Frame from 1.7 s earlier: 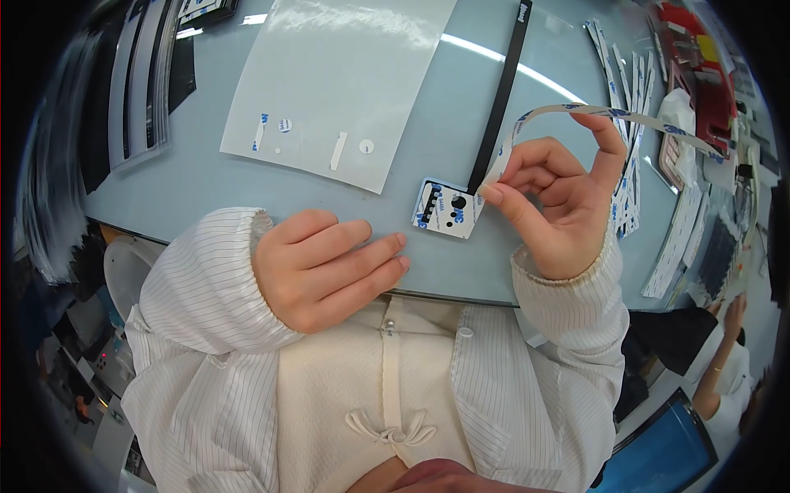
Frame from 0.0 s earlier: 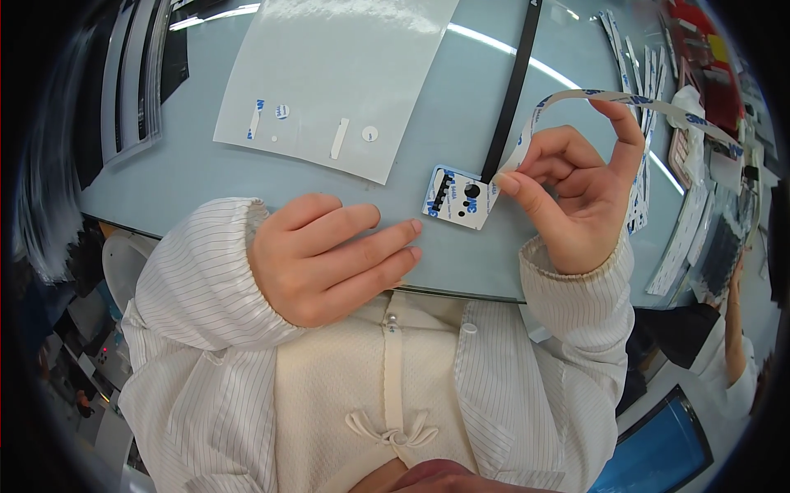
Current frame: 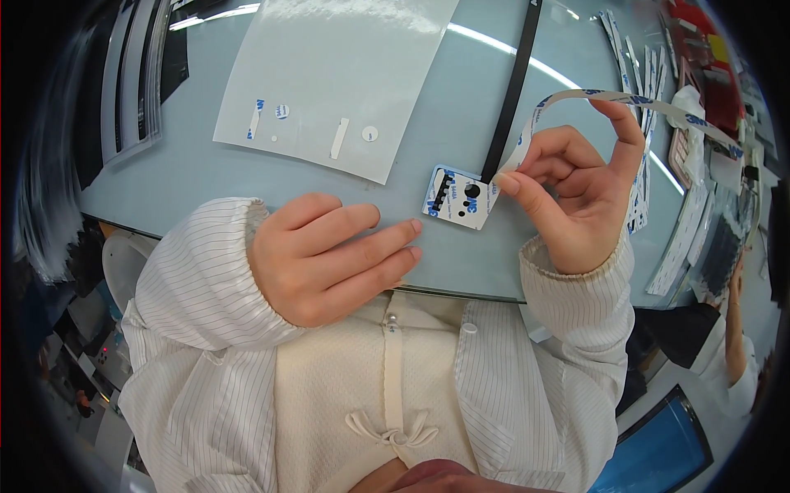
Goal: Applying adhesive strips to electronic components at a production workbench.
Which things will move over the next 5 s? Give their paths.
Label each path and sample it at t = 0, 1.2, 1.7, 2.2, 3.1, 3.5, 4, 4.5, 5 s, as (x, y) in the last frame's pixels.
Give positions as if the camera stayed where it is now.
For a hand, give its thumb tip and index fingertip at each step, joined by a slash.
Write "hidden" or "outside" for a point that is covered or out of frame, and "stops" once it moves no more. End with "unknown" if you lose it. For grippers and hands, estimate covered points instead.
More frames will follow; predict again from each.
white adhesive strip with blue print and square tab: (551, 99) (544, 99) (542, 101) (540, 102) (532, 117) (522, 135) (522, 128) (514, 126) (508, 128)
left hand: (377, 259)/(400, 246) (374, 260)/(401, 240) (372, 258)/(400, 239) (375, 258)/(407, 235) (387, 263)/(421, 229) (406, 274)/(461, 232) (402, 286)/(449, 249) (409, 290)/(443, 254) (406, 287)/(445, 255)

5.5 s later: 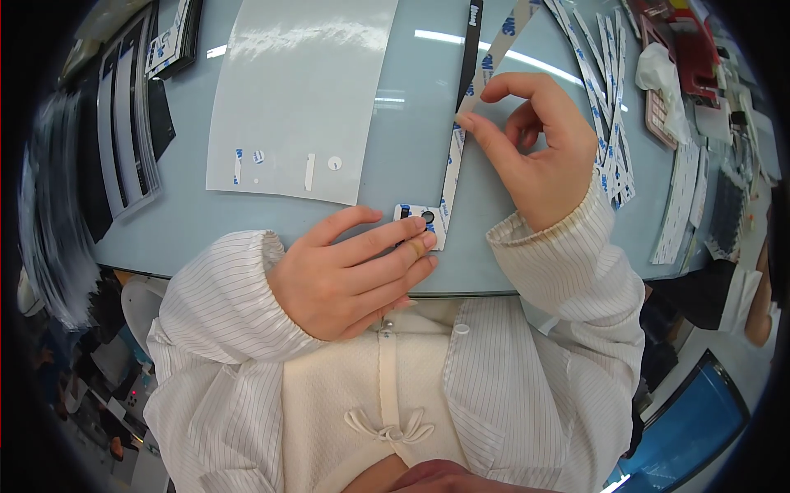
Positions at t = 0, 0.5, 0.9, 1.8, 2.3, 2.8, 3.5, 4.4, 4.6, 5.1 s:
white adhesive strip with blue print and square tab: (462, 122) (464, 115) (464, 115) (462, 112) (458, 112) (435, 139) hidden hidden hidden hidden
translucent backing sheet: (300, 94) (300, 94) (300, 94) (300, 94) (300, 94) (300, 73) (327, 206) (607, 339) (574, 353) hidden
left hand: (393, 292)/(427, 260) (398, 290)/(431, 259) (396, 288)/(432, 256) (397, 293)/(432, 252) (408, 303)/(447, 236) (338, 239)/(310, 160) (311, 292)/(347, 275) (328, 267)/(358, 234) (306, 245)/(345, 211) (445, 188)/(496, 155)
right hand: (474, 122)/(491, 99) (478, 102)/(489, 91) (483, 85)/(498, 67) (484, 33)/outside (458, 80)/(490, 10) (437, 284)/(425, 256) (547, 239)/(589, 193) (603, 330)/(599, 324) (591, 329)/(584, 315) (662, 190)/(666, 160)

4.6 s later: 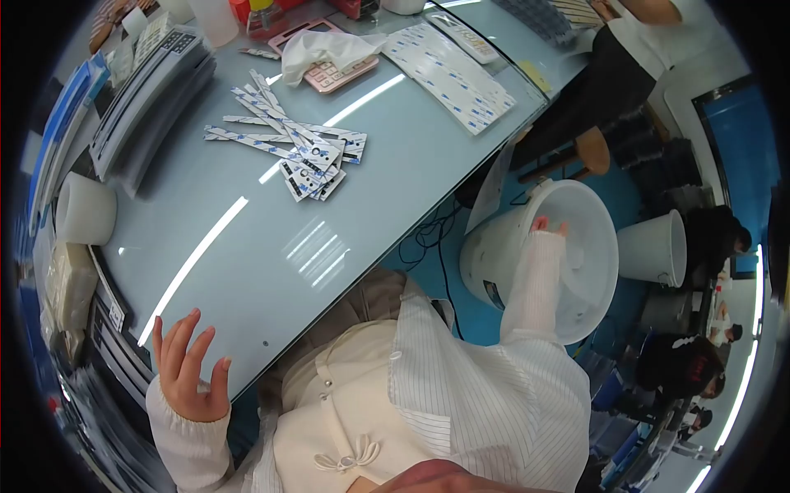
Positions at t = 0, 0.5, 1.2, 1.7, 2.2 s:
left hand: (216, 360)/(207, 331) (250, 281)/(248, 242) (283, 224)/(289, 197) (277, 215)/(290, 188) (286, 224)/(292, 197)
right hand: (570, 221)/(556, 220) (369, 105)/(359, 85) (325, 90)/(326, 93) (297, 121)/(313, 123) (285, 152)/(307, 137)

